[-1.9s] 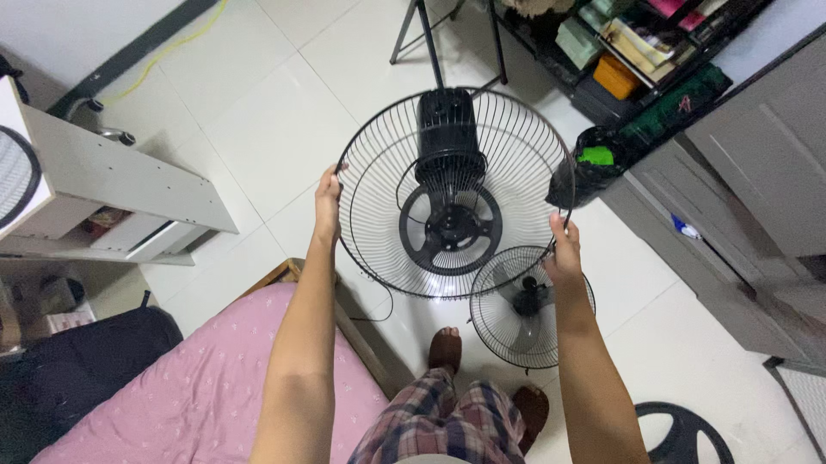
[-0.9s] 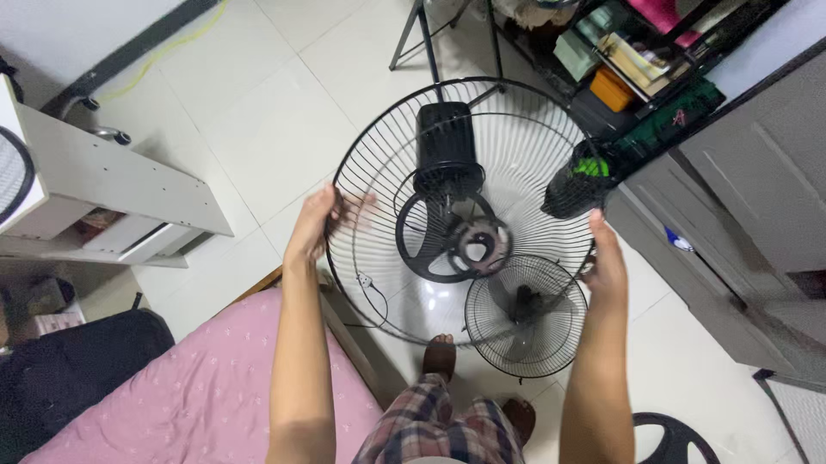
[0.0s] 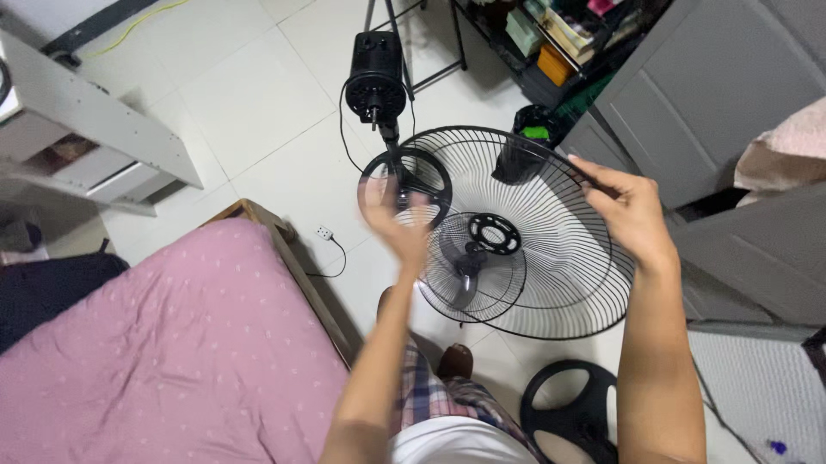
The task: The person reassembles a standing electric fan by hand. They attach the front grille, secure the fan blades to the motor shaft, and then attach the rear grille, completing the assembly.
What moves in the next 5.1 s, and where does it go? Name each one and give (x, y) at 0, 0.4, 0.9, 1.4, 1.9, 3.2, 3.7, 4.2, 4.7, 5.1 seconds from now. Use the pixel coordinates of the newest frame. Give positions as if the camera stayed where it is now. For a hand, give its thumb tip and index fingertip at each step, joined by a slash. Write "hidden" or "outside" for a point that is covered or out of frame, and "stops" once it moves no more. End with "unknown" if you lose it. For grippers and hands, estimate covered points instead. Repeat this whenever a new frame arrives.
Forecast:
black wire rear fan grille: (501, 232) (416, 163) (388, 129) (386, 111) (385, 101) (387, 105) (392, 111) (388, 133) (394, 143) (400, 149)
left hand: (424, 198)/(393, 191) (284, 144)/(290, 140) (269, 87)/(268, 75) (274, 53)/(277, 36) (276, 40)/(278, 22) (288, 33)/(278, 30) (286, 54)/(278, 45) (288, 86)/(278, 77) (295, 102)/(269, 96) (374, 123)/(378, 149)
right hand: (586, 191)/(573, 156) (514, 109)/(502, 78) (474, 94)/(468, 77) (476, 90)/(471, 75) (472, 78)/(467, 64) (364, 111)/(384, 110) (372, 106)/(393, 112) (372, 125)/(393, 131) (372, 123)/(397, 130) (381, 144)/(393, 148)

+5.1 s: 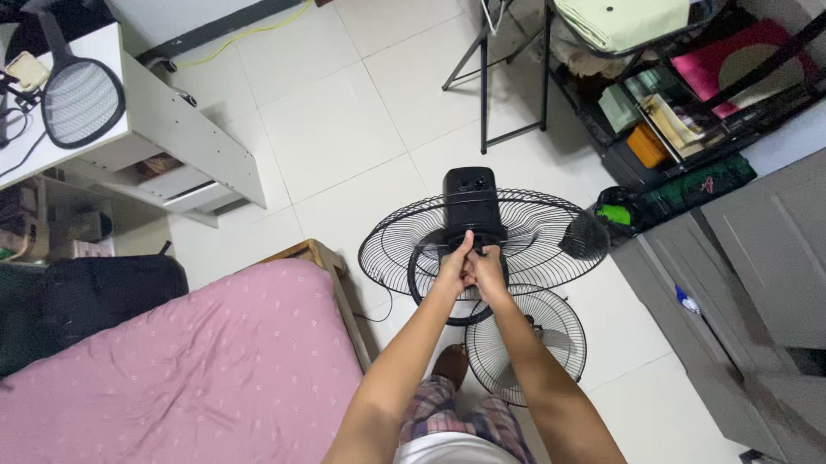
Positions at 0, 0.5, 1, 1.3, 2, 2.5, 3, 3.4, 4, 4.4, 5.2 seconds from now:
black wire rear fan grille: (480, 242) (478, 238) (476, 225) (442, 264) stops
black plastic locking ring nut: (542, 335) (542, 335) (542, 335) (542, 335) (542, 335) (542, 335) (549, 341) (557, 348) (572, 361) (577, 393) (419, 360)
left hand: (468, 232)/(467, 257) (474, 226)/(484, 244) (467, 227)/(479, 240) (450, 260)/(465, 252) (466, 290)/(475, 279) (504, 339)/(513, 343) (493, 332)/(496, 335) (505, 332)/(507, 335) (547, 365)/(549, 362) (546, 393)/(547, 383) (410, 370)/(400, 357)
right hand: (469, 249)/(479, 250) (487, 267)/(487, 258) (580, 338)/(557, 326) (614, 368)/(589, 350) (587, 376)/(567, 363) (555, 368)/(546, 361) (515, 335)/(525, 330) (518, 340)/(528, 333) (567, 377)/(575, 351) (569, 421)/(587, 376) (444, 363)/(448, 340)

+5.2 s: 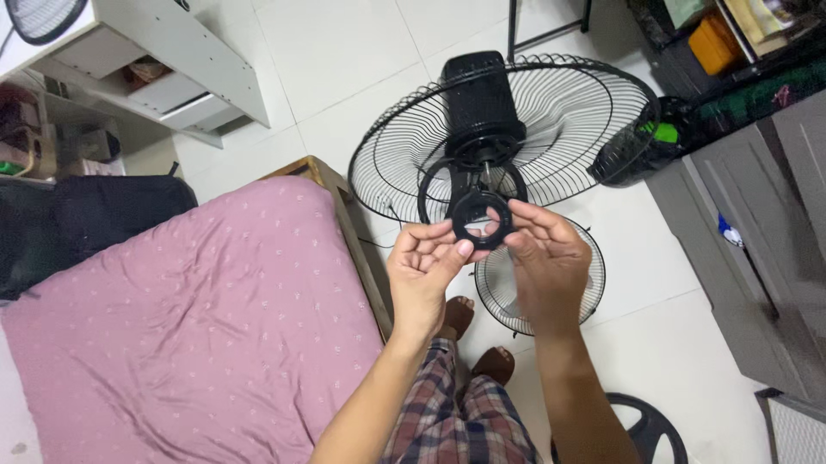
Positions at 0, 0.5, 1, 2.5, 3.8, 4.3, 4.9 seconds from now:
black plastic locking ring nut: (481, 220) (482, 221) (496, 196) (486, 162) (483, 156) (484, 158) (480, 152)
left hand: (462, 245)/(448, 229) (451, 231)/(443, 203) (478, 205)/(477, 184) (475, 165)/(472, 153) (474, 160)/(470, 151) (461, 161)/(470, 155) (472, 159)/(466, 154)
right hand: (512, 233)/(514, 207) (512, 216)/(504, 195) (487, 213)/(526, 181) (478, 168)/(499, 146) (474, 167)/(500, 141) (474, 152)/(500, 164) (497, 160)/(499, 138)

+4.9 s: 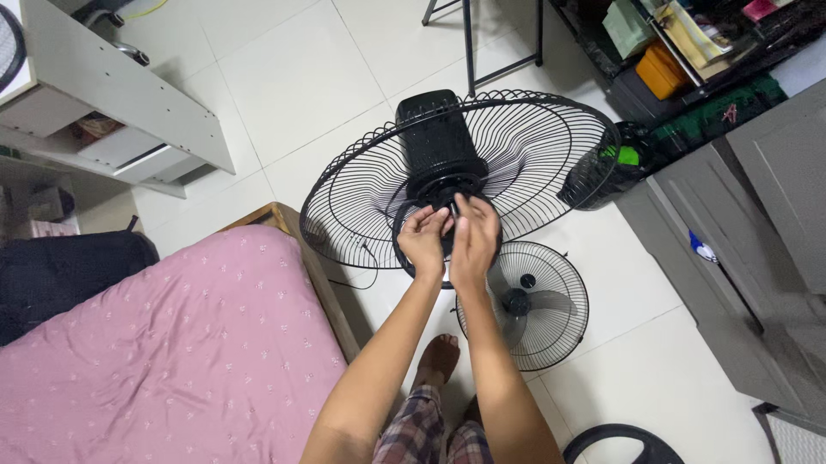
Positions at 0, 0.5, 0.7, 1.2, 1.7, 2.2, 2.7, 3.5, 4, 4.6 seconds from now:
left hand: (442, 211)/(435, 206) (442, 214)/(435, 202) (444, 215)/(436, 205) (442, 212)/(438, 200) (440, 209)/(437, 199) (397, 231)/(397, 215) (342, 185)/(330, 155) (324, 188)/(327, 164) stops
right hand: (464, 217)/(464, 195) (469, 214)/(470, 198) (465, 205)/(467, 191) (464, 206)/(467, 192) (463, 203)/(468, 190) (432, 217)/(455, 189) (433, 213)/(463, 195) (434, 209)/(462, 191) stops

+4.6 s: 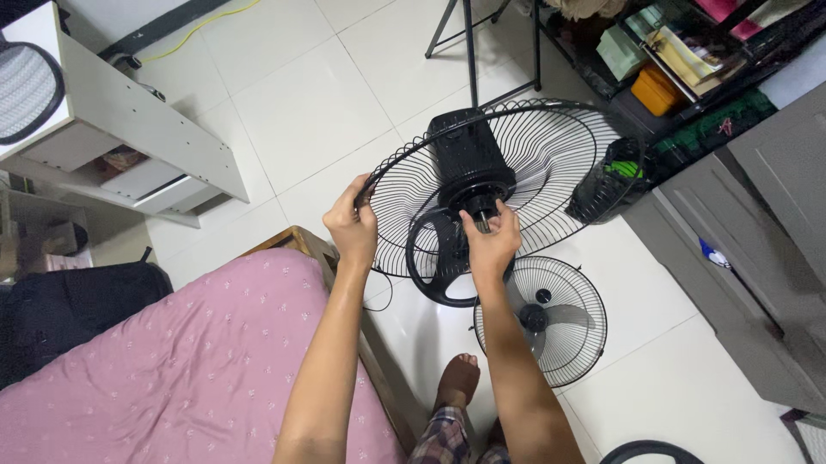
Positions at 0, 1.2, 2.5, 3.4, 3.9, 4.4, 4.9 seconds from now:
right hand: (462, 214)/(496, 202) (505, 214)/(496, 208) (507, 232)/(487, 211) (485, 204)/(500, 210) (491, 197)/(475, 208) (487, 213)/(494, 201) (473, 199)/(492, 199)

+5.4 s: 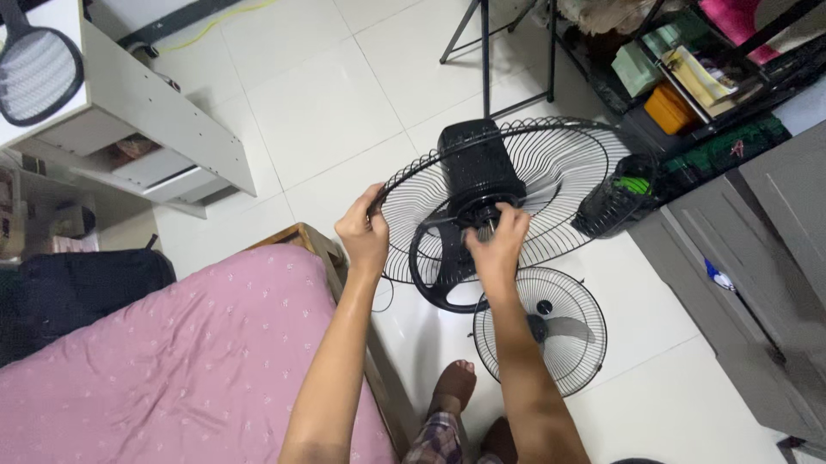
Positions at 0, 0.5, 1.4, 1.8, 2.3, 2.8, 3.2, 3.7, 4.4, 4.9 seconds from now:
right hand: (474, 221)/(506, 211) (478, 225)/(511, 212) (476, 211)/(488, 225) (509, 203)/(489, 227) (505, 202)/(496, 212) (480, 213)/(493, 230) (511, 209)/(491, 234) (481, 213)/(503, 212) (476, 218)/(506, 210) (486, 210)/(503, 215)

